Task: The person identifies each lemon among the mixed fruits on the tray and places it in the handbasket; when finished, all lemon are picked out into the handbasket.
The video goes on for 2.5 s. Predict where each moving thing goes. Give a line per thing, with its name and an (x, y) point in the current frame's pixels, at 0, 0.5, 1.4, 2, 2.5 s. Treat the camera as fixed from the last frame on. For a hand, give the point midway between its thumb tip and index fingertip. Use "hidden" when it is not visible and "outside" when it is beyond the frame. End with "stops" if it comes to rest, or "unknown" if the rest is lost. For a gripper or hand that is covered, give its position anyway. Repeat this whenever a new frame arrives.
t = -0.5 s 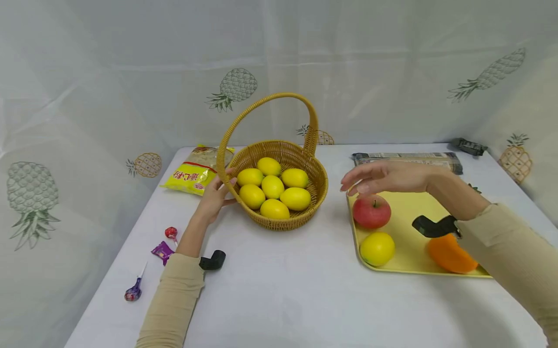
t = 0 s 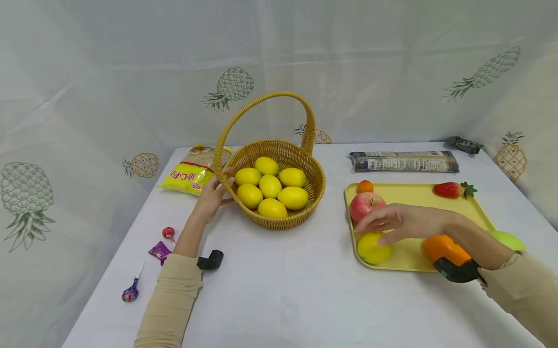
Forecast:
yellow lemon: (373, 248) (377, 251) (326, 169) (287, 156) hidden
right hand: (374, 239) (380, 254) (327, 163) (285, 150) unknown

